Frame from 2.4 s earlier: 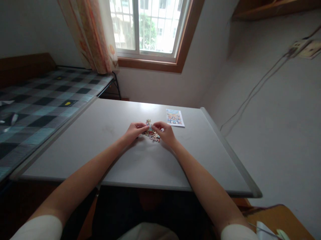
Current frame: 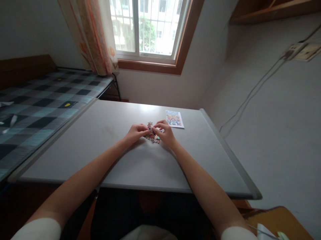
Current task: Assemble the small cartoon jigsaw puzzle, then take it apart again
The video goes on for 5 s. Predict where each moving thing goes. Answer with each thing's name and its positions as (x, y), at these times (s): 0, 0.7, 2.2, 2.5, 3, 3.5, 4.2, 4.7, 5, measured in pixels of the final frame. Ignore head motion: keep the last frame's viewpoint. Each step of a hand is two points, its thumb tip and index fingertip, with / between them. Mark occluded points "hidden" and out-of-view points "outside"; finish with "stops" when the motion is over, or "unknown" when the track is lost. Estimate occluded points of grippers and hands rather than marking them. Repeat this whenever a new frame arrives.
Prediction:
joined section of jigsaw puzzle: (150, 127) (150, 126) (148, 126) (147, 126) (146, 126) (147, 127) (145, 125) stops
left hand: (152, 131)/(150, 133) (150, 129)/(149, 130) (149, 128)/(149, 128) (149, 129)/(150, 129) (151, 129)/(151, 127) (152, 129)/(151, 128) (150, 128)/(148, 127) (148, 125)/(146, 126) (152, 131)/(149, 127)
right hand: (152, 128)/(152, 129) (159, 123)/(158, 125) (153, 128)/(153, 129) (153, 129)/(152, 130) (154, 127)/(152, 128) (157, 124)/(156, 124) (150, 131)/(151, 131) (155, 126)/(156, 126) (152, 128)/(154, 128)

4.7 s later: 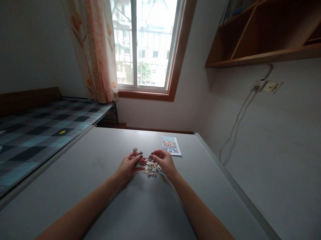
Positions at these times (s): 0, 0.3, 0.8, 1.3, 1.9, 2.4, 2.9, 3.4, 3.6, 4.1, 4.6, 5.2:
joined section of jigsaw puzzle: (137, 154) (139, 156) (137, 156) (140, 158) (143, 156) (144, 156) (141, 154) (143, 162) (142, 164) (141, 162) (142, 158) (142, 158)
left hand: (143, 155)/(141, 155) (148, 162)/(144, 157) (146, 161)/(142, 158) (149, 165)/(145, 160) (147, 161)/(145, 160) (147, 161)/(146, 162) (146, 159)/(145, 160) (149, 165)/(148, 167) (148, 162)/(147, 166) (150, 166)/(148, 163) (146, 160)/(146, 162) (147, 163)/(147, 162)
right hand: (150, 156)/(152, 155) (148, 158)/(150, 157) (150, 157)/(150, 160) (147, 160)/(146, 161) (146, 160)/(146, 161) (147, 157)/(148, 160) (150, 155)/(151, 159) (148, 157)/(148, 156) (148, 157)/(148, 157) (148, 157)/(147, 156) (147, 158)/(149, 157) (148, 158)/(149, 158)

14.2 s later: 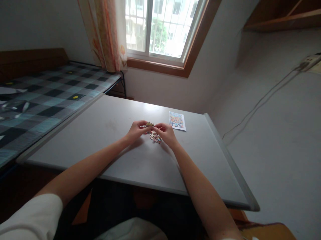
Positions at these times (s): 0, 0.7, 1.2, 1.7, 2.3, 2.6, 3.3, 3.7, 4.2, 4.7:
left hand: (153, 127)/(151, 127) (153, 127)/(151, 127) (151, 127)/(151, 125) (152, 125)/(152, 129) (154, 129)/(151, 130) (153, 130)/(151, 131) (154, 129)/(152, 130) (152, 127)/(150, 117) (154, 129)/(151, 119) (154, 128)/(151, 130)

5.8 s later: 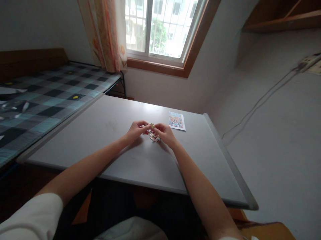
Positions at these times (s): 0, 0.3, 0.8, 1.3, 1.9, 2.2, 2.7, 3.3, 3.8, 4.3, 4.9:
joined section of jigsaw puzzle: (150, 125) (150, 126) (150, 125) (148, 127) (152, 127) (148, 126) (142, 126) hidden hidden hidden hidden
pile of loose jigsaw pieces: (154, 136) (154, 136) (154, 136) (154, 136) (154, 136) (154, 136) (154, 136) (154, 136) (154, 136) (161, 134) (165, 129)
left hand: (153, 127)/(151, 128) (154, 128)/(152, 128) (153, 127)/(151, 127) (154, 131)/(153, 126) (154, 130)/(153, 128) (152, 127)/(151, 125) (145, 128)/(146, 126) (139, 137)/(138, 135) (149, 136)/(149, 125) (164, 146)/(165, 127) (162, 132)/(166, 131)
right hand: (152, 128)/(153, 129) (154, 126)/(154, 127) (156, 125)/(155, 125) (158, 124)/(156, 123) (153, 127)/(154, 128) (156, 125)/(156, 125) (164, 128)/(164, 127) (167, 142)/(168, 141) (169, 125)/(168, 126) (169, 124)/(167, 124) (173, 121)/(170, 121)

